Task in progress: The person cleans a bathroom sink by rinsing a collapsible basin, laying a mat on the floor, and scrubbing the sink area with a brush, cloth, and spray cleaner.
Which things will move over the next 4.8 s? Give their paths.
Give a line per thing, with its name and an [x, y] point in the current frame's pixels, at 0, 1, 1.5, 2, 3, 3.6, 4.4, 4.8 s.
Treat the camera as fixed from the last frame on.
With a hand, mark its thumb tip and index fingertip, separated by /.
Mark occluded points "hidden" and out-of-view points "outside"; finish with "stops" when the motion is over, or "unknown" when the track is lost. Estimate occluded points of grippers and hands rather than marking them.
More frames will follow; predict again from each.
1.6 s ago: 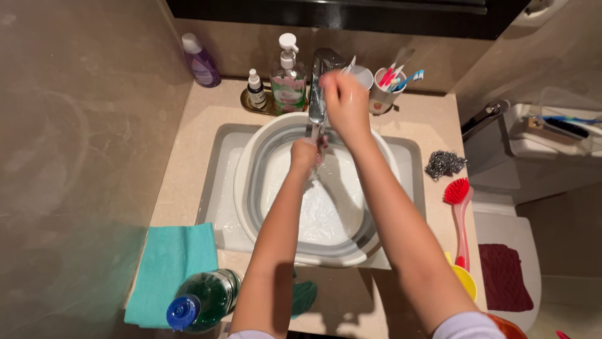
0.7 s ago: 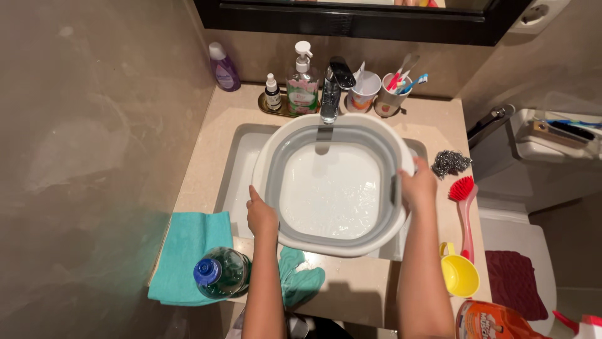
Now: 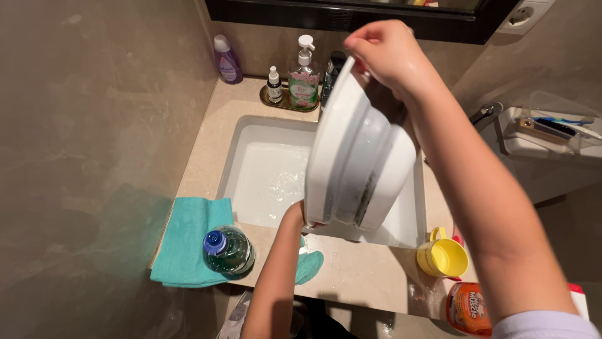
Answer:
white and grey collapsible basin: [359, 151] [419, 182] [413, 204] [461, 204] [411, 170] [405, 169] [376, 193] [438, 159]
left hand: [332, 200]/[333, 208] [323, 190]/[327, 191] [304, 180]/[316, 171] [314, 175]/[339, 169] [302, 167]/[324, 152] [301, 161]/[322, 150] [317, 157]/[316, 145] [314, 147]/[310, 136]
right hand: [351, 43]/[348, 47] [510, 133]/[509, 128] [508, 233]/[528, 209] outside [524, 183]/[492, 167] [504, 172]/[484, 160] [491, 264]/[484, 217] [507, 229]/[528, 186]

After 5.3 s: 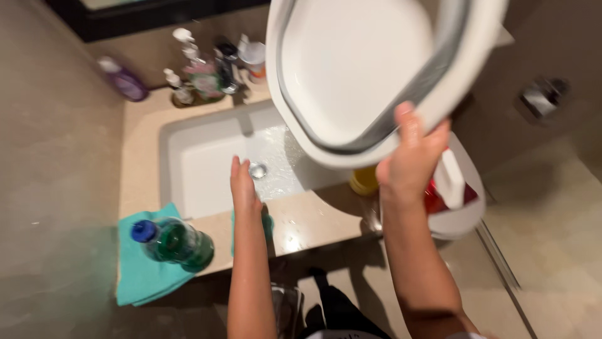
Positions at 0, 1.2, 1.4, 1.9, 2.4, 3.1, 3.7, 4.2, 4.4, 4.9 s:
white and grey collapsible basin: [372, 61] [517, 295] [511, 273] [503, 222] [456, 194] [465, 183] stops
dark red mat: [451, 196] [451, 196] [451, 196] [451, 196] [451, 196] [455, 189] [425, 166] [444, 212] [471, 219] [509, 222]
left hand: [247, 160]/[238, 153] [528, 283]/[529, 281] [556, 267]/[550, 265] [548, 223]/[545, 223] [504, 206]/[503, 206] [467, 204]/[459, 196] [442, 211]/[436, 205] [435, 240]/[427, 249] [460, 237]/[450, 237] [536, 234]/[510, 227]
right hand: [403, 108]/[416, 94] outside [600, 273]/outside [564, 201]/[570, 197] [496, 177]/[497, 172] [500, 166]/[505, 156] [421, 172]/[415, 146] [448, 217]/[429, 198] [467, 225]/[458, 205] [524, 244]/[515, 243]

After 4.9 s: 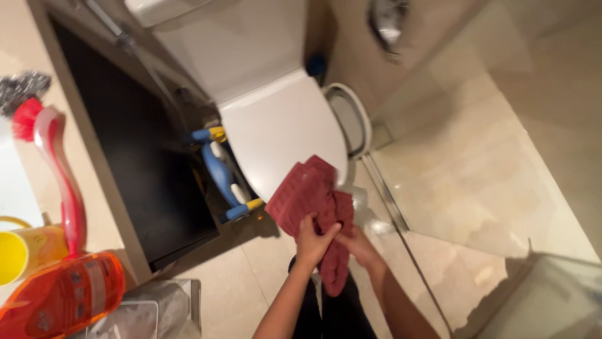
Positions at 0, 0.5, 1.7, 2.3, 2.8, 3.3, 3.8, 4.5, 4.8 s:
dark red mat: [313, 212] [371, 295] outside outside [359, 328] [380, 306] stops
left hand: [337, 229]/[317, 217] [297, 282]/[282, 259] [313, 327]/[312, 321] [327, 291]/[324, 289] [371, 265]/[369, 263] [353, 299]/[345, 296] [341, 335]/[339, 321] outside outside
right hand: [334, 233]/[333, 226] outside outside outside outside outside outside outside outside

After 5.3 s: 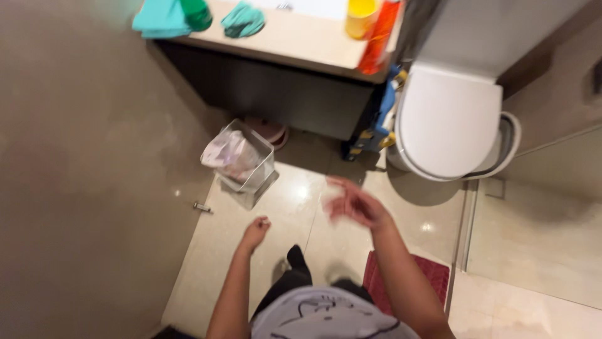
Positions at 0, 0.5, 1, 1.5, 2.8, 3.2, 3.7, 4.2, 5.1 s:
green bottle with blue cap: [196, 11] [196, 11] [196, 11] [196, 11] [201, 30] [301, 122] [426, 172] [559, 124] [481, 122]
small crumpled teal cloth: [243, 20] [243, 20] [243, 20] [202, 23] [268, 43] stops
left hand: [272, 221]/[269, 216] [241, 195]/[240, 192] [213, 107]/[213, 103] [200, 72]/[201, 67] [222, 74]/[212, 31] [304, 160]/[317, 123] [393, 202]/[415, 168] [471, 177]/[477, 148] [480, 149]/[479, 140]
right hand: [336, 191]/[327, 179] [316, 166]/[317, 157] [245, 68]/[244, 65] [174, 25]/[172, 8] [213, 52]/[240, 28] [304, 136]/[326, 131] [417, 178]/[433, 180] [530, 145]/[545, 150] [466, 128]/[475, 127]

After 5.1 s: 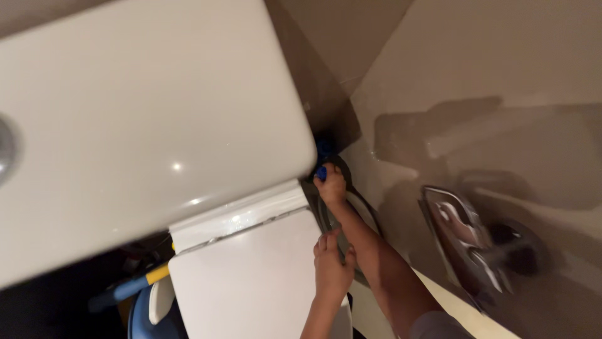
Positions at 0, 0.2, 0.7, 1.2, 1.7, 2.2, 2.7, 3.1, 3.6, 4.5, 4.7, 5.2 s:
left hand: [351, 251]/[339, 230] [346, 244]/[337, 226] [335, 256]/[329, 238] outside outside outside outside outside unknown
right hand: [317, 177]/[325, 167] [321, 171]/[324, 161] [321, 177]/[321, 166] [302, 264]/[306, 264] outside outside outside outside unknown

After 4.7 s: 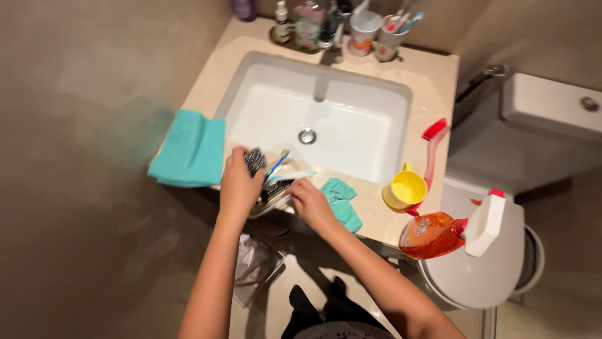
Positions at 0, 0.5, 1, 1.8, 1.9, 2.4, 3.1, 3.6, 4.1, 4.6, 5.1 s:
small crumpled teal cloth: [340, 203] [340, 203] [340, 203] [340, 203] [340, 203] [345, 214] [305, 192] [269, 176] stops
steel wool scrubber: [254, 162] [250, 177] [235, 173] [235, 168] stops
clear plastic container of brushes: [279, 181] [257, 172] stops
red long-handled scrub brush: [432, 160] [429, 141] [446, 85] [242, 157] stops
yellow mug: [404, 189] [404, 189] [404, 189] [406, 190] [396, 180] [412, 77] [380, 69] stops
chrome faucet lever: [340, 8] [340, 8] [340, 8] [340, 8] [340, 8] [340, 8] [314, 11] [295, 7] stops
chrome drain stopper: [307, 136] [307, 136] [307, 136] [307, 136] [307, 136] [307, 136] [307, 136] [289, 147] [288, 147] [282, 127] [253, 115]
left hand: [263, 169]/[248, 150] [269, 213]/[260, 169] [264, 205]/[234, 162] [267, 201]/[252, 176] [280, 200]/[268, 175] [340, 244]/[348, 216] [317, 217]/[311, 192] [292, 187]/[295, 173] [219, 142]/[221, 131] [253, 135]/[254, 128] [259, 121]/[258, 127]
right hand: [296, 194]/[289, 186] [419, 153]/[453, 123] [446, 107]/[444, 101] [390, 199]/[418, 177] [383, 189]/[409, 166] [401, 86]/[434, 67] [354, 36]/[343, 31] [292, 155]/[295, 146] [288, 156]/[293, 144] [282, 114]/[286, 118] [287, 105]/[281, 112]

